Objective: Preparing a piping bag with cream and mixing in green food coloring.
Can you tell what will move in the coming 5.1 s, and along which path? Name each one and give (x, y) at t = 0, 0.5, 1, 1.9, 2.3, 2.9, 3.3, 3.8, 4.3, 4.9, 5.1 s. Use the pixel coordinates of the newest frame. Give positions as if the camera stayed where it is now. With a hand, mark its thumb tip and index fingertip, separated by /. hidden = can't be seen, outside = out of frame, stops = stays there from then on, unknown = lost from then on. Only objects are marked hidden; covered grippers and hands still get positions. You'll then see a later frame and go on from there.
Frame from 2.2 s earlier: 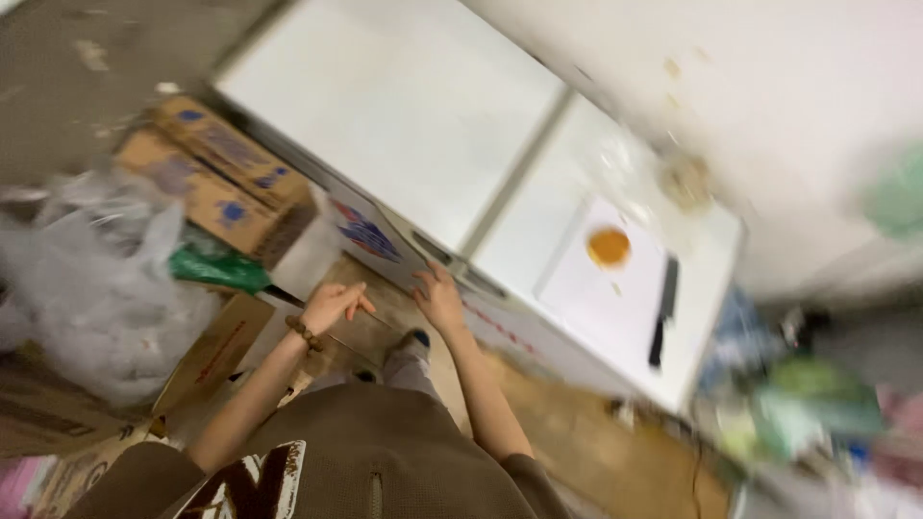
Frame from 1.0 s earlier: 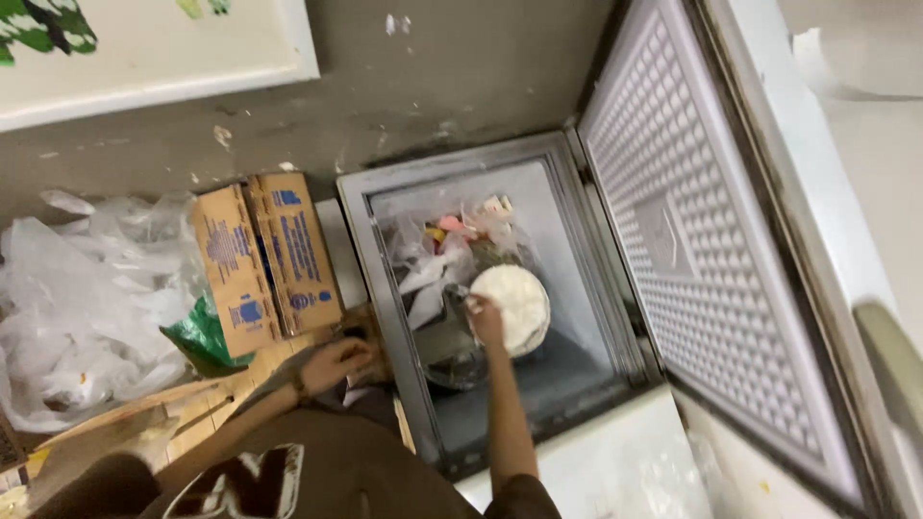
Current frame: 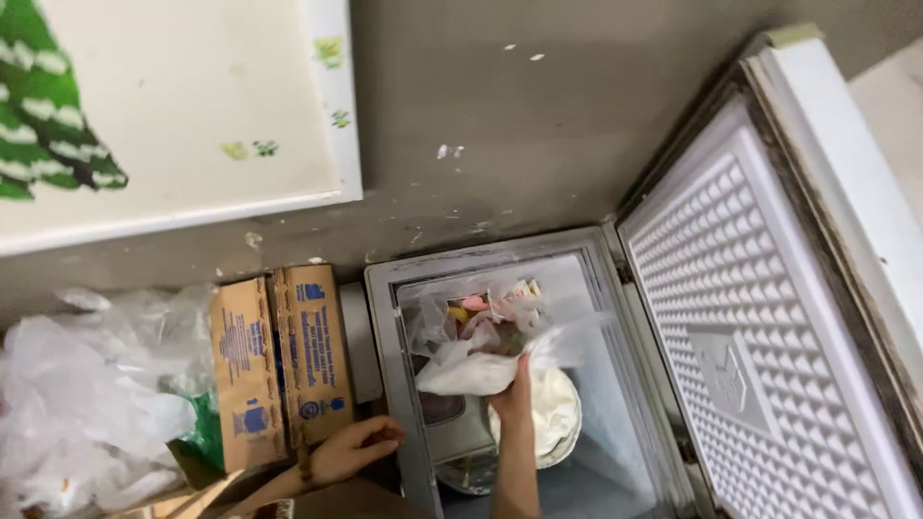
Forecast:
white chest freezer lid: (764, 346) (764, 346) (764, 346) (764, 346) (764, 346) (618, 256) (528, 338) (528, 338) hidden hidden hidden
full piping bag of cream: (450, 350) (450, 350) (450, 350) (438, 377) (495, 364) (495, 400) (290, 412) outside outside hidden hidden
slim piping bag of white cream: (473, 375) (504, 350) (446, 368) (430, 429) hidden hidden hidden hidden hidden hidden hidden
left hand: (390, 446)/(399, 439) (379, 405)/(388, 403) (376, 403)/(385, 401) (375, 422)/(380, 408) (496, 389)/(503, 332) (458, 416)/(525, 342) (308, 449)/(302, 369) outside unknown
right hand: (505, 354)/(492, 344) (584, 338)/(553, 356) (467, 350)/(459, 370) (451, 365)/(454, 348) (566, 426)/(642, 419) (588, 403)/(626, 384) (385, 400)/(411, 361) (122, 400)/(110, 476) outside unknown

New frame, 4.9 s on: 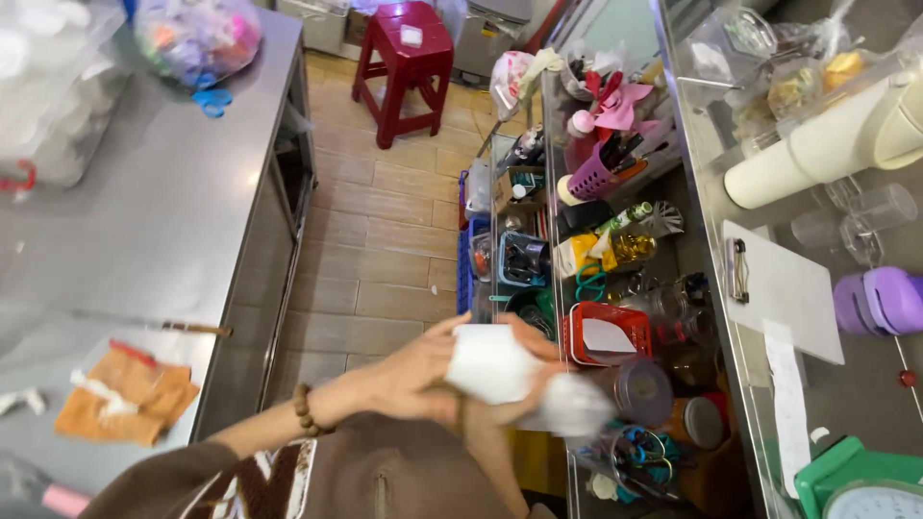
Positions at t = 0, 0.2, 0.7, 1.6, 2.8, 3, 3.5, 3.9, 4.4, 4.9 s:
full piping bag of cream: (493, 363) (463, 298) (519, 312) (503, 289) (441, 251) (413, 239) (391, 211) (443, 196) (468, 238) (481, 190)
green food coloring bottle: (625, 219) (625, 219) (625, 219) (625, 219) (625, 219) (625, 219) (579, 254) (538, 258) (512, 265) (513, 272)
left hand: (464, 405)/(485, 364) (454, 346)/(473, 314) (479, 337)/(492, 319) (492, 261)/(507, 227) (433, 289)/(441, 251) (427, 275)/(432, 241) (418, 252)/(412, 232) (481, 238)/(470, 215) (465, 261)/(477, 239) (493, 223)/(493, 189)
right hand: (562, 372)/(530, 347) (508, 290)/(505, 252) (594, 306)/(574, 277) (492, 292)/(492, 271) (498, 251)/(485, 261) (556, 240)/(566, 240) (573, 249)/(596, 257) (529, 261)/(549, 257) (496, 275)/(520, 263) (500, 280)/(521, 270)

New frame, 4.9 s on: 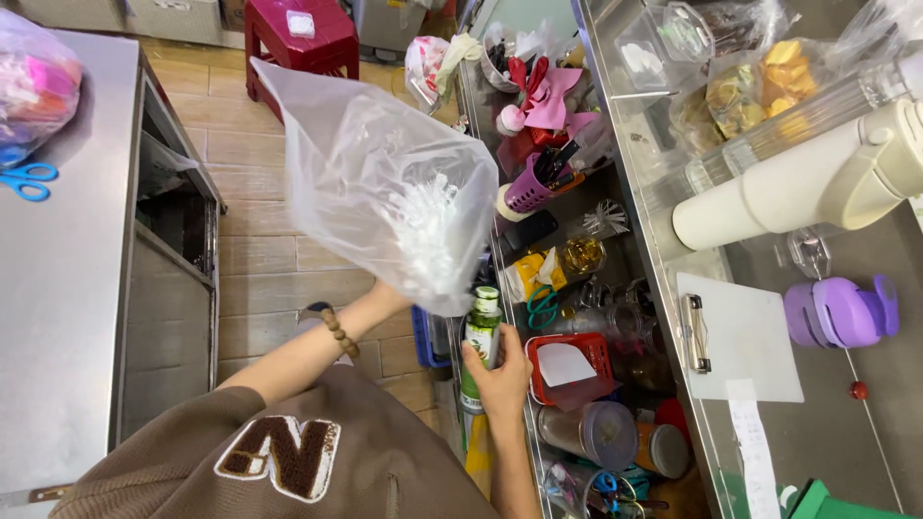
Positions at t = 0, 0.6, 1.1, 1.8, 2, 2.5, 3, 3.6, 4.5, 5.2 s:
full piping bag of cream: (428, 238) (499, 275) (531, 297) (514, 316) (525, 321) (561, 415) (564, 417) (547, 398) (573, 384) (377, 288)
green food coloring bottle: (480, 346) (585, 400) outside outside outside (711, 473) (747, 446) outside (835, 426) (835, 426)
left hand: (449, 277)/(442, 236) (458, 296)/(521, 274) (515, 337)/(539, 306) (503, 350)/(527, 316) (509, 368)/(532, 333) (523, 426)/(555, 395) (526, 435)/(559, 400) (515, 423)/(541, 390) (553, 414)/(581, 361) (453, 326)/(453, 320)
right hand: (467, 347)/(489, 328) (578, 409)/(610, 382) outside outside outside (642, 515)/(686, 470) (674, 495)/(716, 444) outside (590, 404)/(597, 390) (416, 308)/(417, 282)

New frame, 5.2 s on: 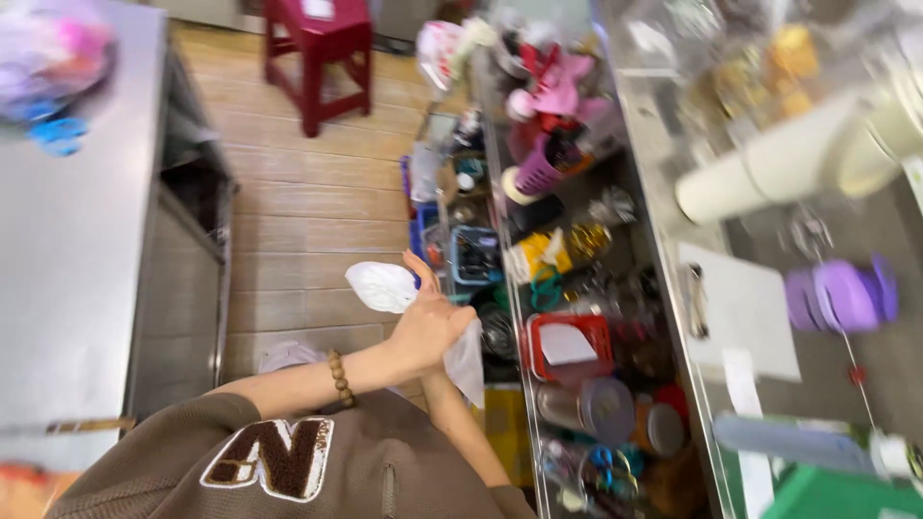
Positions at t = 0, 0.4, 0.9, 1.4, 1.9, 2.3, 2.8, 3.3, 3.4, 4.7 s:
full piping bag of cream: (389, 287) (233, 313) outside outside outside outside outside outside outside outside
left hand: (460, 331)/(461, 325) (357, 326)/(352, 313) outside outside outside outside outside outside outside outside
right hand: (425, 310)/(428, 285) (249, 280)/(222, 273) (55, 190)/(60, 241) outside outside outside outside outside outside outside

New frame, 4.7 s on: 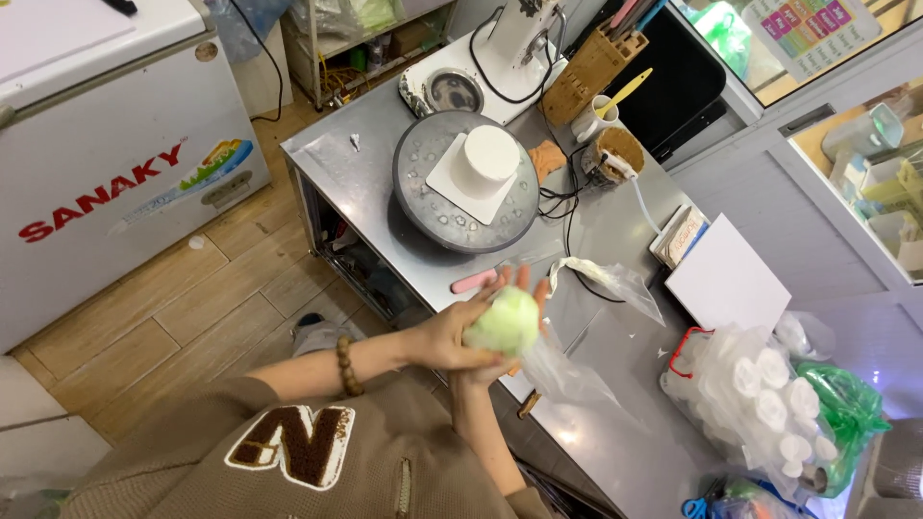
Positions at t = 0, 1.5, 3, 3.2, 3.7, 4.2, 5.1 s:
full piping bag of cream: (505, 323) (434, 331) (501, 336) (526, 358) (493, 328) (489, 304) (500, 318)
left hand: (497, 372)/(512, 327) (452, 310)/(466, 302) (487, 378)/(506, 334) (484, 398)/(489, 374) (483, 372)/(493, 351) (493, 347)/(496, 320) (483, 356)/(494, 306)
right hand: (538, 323)/(536, 280) (465, 311)/(450, 261) (551, 360)/(557, 306) (616, 351)/(620, 301) (563, 320)/(563, 270) (532, 333)/(551, 283) (498, 338)/(541, 295)

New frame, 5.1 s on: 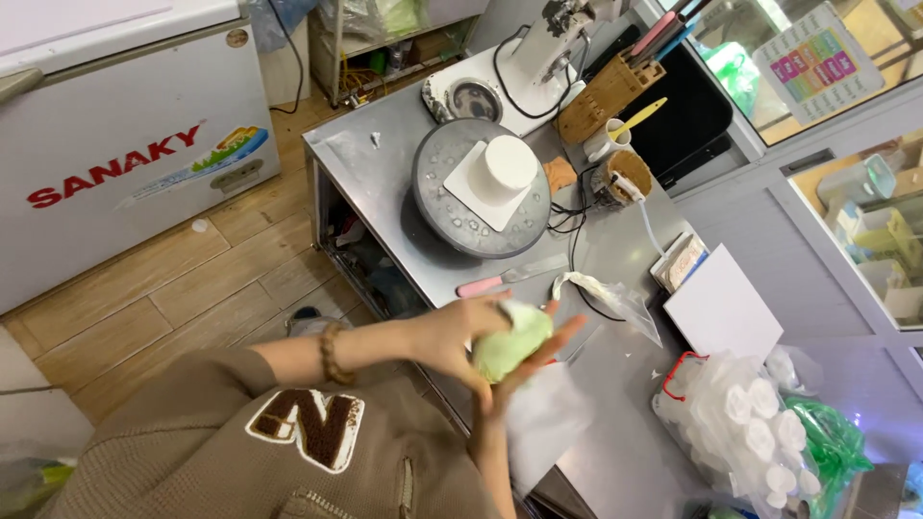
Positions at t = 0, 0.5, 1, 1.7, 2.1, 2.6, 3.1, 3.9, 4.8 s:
full piping bag of cream: (512, 343) (523, 340) (540, 342) (532, 344) (522, 337) (510, 330) (474, 331) (522, 350) (520, 366)
left hand: (491, 378)/(506, 330) (497, 416)/(492, 352) (523, 389)/(553, 355) (516, 392)/(548, 340) (483, 371)/(498, 345) (495, 357)/(502, 328) (490, 336)/(509, 312) (503, 400)/(515, 343) (449, 392)/(453, 364)
right hand: (508, 362)/(554, 324) (550, 337)/(560, 307) (565, 351)/(574, 317) (546, 387)/(587, 333) (595, 344)/(597, 301) (569, 330)/(568, 291) (497, 336)/(498, 295) (566, 368)/(579, 324) (627, 354)/(601, 380)

